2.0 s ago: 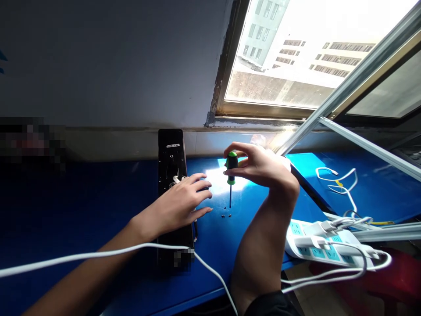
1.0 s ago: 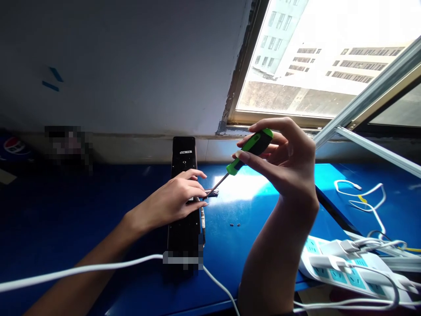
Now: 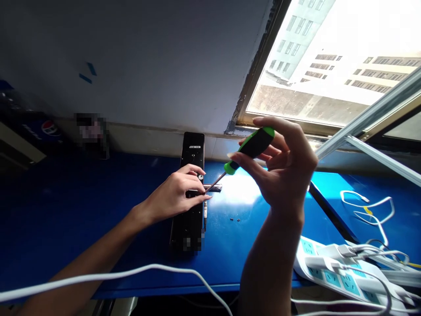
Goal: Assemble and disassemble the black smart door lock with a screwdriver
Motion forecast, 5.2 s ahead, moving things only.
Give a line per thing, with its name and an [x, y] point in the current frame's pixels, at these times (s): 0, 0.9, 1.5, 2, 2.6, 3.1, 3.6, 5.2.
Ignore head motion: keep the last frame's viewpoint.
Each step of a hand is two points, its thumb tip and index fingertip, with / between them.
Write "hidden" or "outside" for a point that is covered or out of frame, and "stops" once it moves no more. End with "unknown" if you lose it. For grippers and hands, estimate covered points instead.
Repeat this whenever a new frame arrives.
green and black screwdriver: [241, 158] [206, 241] [206, 270] [206, 276] [214, 263] [220, 262] [222, 253] [222, 266]
left hand: [209, 200]/[209, 200] [200, 251]/[205, 240] [201, 252]/[204, 217] [202, 251]/[204, 216] [202, 250]/[204, 216] [203, 250]/[205, 218] [202, 247]/[190, 192] [203, 248]/[199, 210]
right hand: [233, 157]/[252, 126] [192, 247]/[191, 235] [211, 261]/[191, 256] [204, 283]/[196, 271] [223, 255]/[207, 247] [216, 258]/[213, 247] [208, 261]/[209, 244] [212, 276]/[217, 252]

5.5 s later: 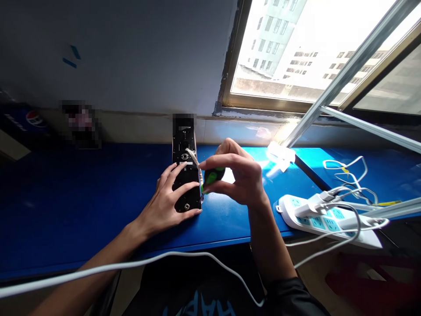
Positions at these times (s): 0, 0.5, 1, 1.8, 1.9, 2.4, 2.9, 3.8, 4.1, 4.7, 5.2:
green and black screwdriver: [212, 178] [235, 161] [244, 156] [253, 148] [247, 148] [219, 148] [194, 138] [161, 141] [158, 148] [162, 148] [161, 149]
small black screw: hidden hidden [235, 189] [214, 179] [206, 180] [183, 180] [170, 178] [165, 176] hidden hidden hidden
left hand: [199, 209]/[198, 185] [206, 209]/[210, 183] [228, 199]/[231, 193] [214, 186]/[215, 182] [206, 187]/[209, 183] [188, 188]/[192, 184] [181, 184]/[180, 185] [175, 189]/[175, 179] [175, 190]/[176, 178] [176, 188]/[176, 167] [177, 186]/[177, 167]
right hand: [203, 189]/[198, 163] [226, 163]/[236, 133] [237, 154]/[239, 139] [246, 149]/[269, 126] [240, 149]/[265, 128] [217, 147]/[235, 130] [191, 136]/[206, 112] [159, 151]/[147, 113] [150, 158]/[139, 131] [168, 144]/[155, 124] [160, 144]/[150, 124]

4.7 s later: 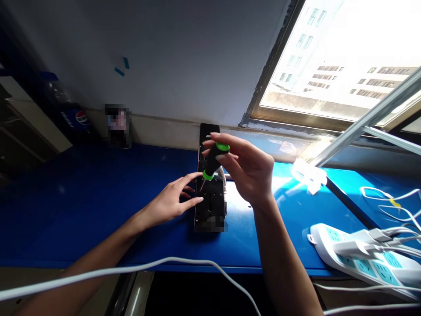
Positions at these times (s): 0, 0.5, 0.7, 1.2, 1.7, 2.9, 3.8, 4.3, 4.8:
green and black screwdriver: [213, 162] [213, 164] [208, 162] [211, 164] [212, 160] [205, 163] [264, 164] [268, 166] [253, 154]
small black screw: [255, 207] [255, 207] [255, 207] [255, 207] [255, 207] [255, 207] [255, 207] [261, 208] [217, 191]
left hand: [203, 199]/[203, 176] [203, 197]/[203, 176] [204, 197]/[203, 176] [204, 197]/[203, 177] [204, 197]/[203, 177] [205, 197]/[205, 178] [249, 211]/[250, 206] [251, 202]/[256, 200] [208, 194]/[219, 187]
right hand: [219, 159]/[210, 137] [211, 158]/[206, 137] [212, 157]/[202, 134] [203, 163]/[200, 142] [215, 156]/[203, 133] [202, 167]/[191, 138] [260, 169]/[260, 145] [262, 167]/[262, 143] [249, 151]/[268, 130]

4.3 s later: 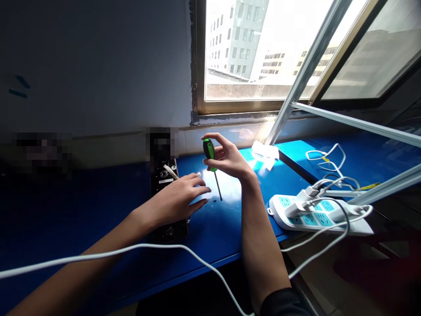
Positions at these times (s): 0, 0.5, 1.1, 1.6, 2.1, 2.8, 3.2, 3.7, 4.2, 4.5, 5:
green and black screwdriver: [211, 161] [185, 155] [180, 156] [149, 143] [129, 141] [135, 142] [132, 143] [127, 142] [137, 147] [140, 145] [134, 145]
small black screw: [222, 200] [163, 201] [162, 200] [144, 185] [131, 174] hidden hidden hidden hidden hidden hidden
left hand: [206, 199]/[211, 195] [160, 207]/[167, 196] [165, 203]/[165, 201] [151, 186]/[151, 187] [159, 186]/[155, 174] [159, 188]/[156, 173] stops
right hand: [206, 164]/[201, 141] [178, 154]/[194, 129] [169, 158]/[192, 129] [139, 148]/[152, 114] [129, 149]/[113, 114] [130, 129]/[117, 115] [131, 128]/[115, 116] [130, 133]/[111, 112] [132, 134]/[121, 118] [134, 138]/[125, 117] [129, 136]/[115, 116]

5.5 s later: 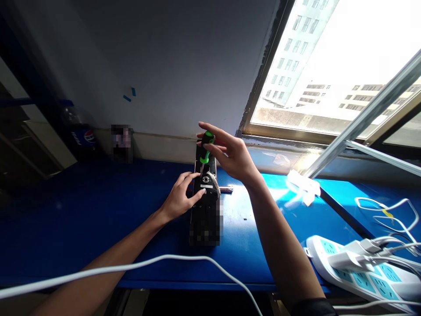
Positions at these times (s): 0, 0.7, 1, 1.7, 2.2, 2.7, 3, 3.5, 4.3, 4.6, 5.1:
green and black screwdriver: [206, 149] [205, 149] [210, 149] [267, 180] [262, 181] [256, 176] [246, 164] [234, 156] [227, 159] [221, 161] [222, 161]
small black screw: [245, 219] [245, 219] [245, 219] [245, 219] [245, 219] [248, 216] [226, 206] [212, 194] hidden hidden hidden
left hand: [204, 190]/[201, 175] [204, 190]/[201, 175] [204, 190]/[201, 174] [250, 213]/[249, 215] [241, 214]/[233, 221] [236, 210]/[237, 210] [223, 210]/[226, 197] [213, 198]/[214, 196] [214, 202]/[218, 190] stops
right hand: [206, 146]/[198, 125] [202, 150]/[194, 126] [204, 154]/[203, 130] [262, 180]/[260, 165] [259, 184]/[255, 167] [252, 178]/[251, 163] [245, 166]/[241, 148] [230, 159]/[230, 140] [223, 166]/[218, 146] [218, 167]/[212, 151] [218, 168]/[211, 151]

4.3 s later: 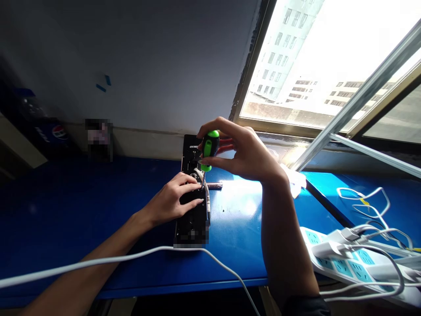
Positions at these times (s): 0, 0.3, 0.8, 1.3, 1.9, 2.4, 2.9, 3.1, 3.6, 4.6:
green and black screwdriver: [209, 154] [202, 157] [204, 157] [204, 155] [207, 153] [209, 151] [212, 149] [208, 151] [213, 145] [205, 153]
left hand: [200, 200]/[204, 188] [198, 197]/[202, 186] [199, 198]/[203, 186] [199, 195]/[201, 186] [199, 191]/[199, 188] [200, 192]/[197, 190] [199, 194]/[196, 191] [200, 194]/[195, 192] [201, 191]/[196, 190] [202, 198]/[203, 186]
right hand: [204, 162]/[198, 140] [200, 163]/[192, 146] [199, 165]/[191, 146] [201, 163]/[193, 145] [203, 162]/[198, 139] [206, 158]/[203, 134] [208, 157]/[205, 132] [204, 160]/[201, 134] [200, 152]/[206, 127] [203, 146]/[188, 129]

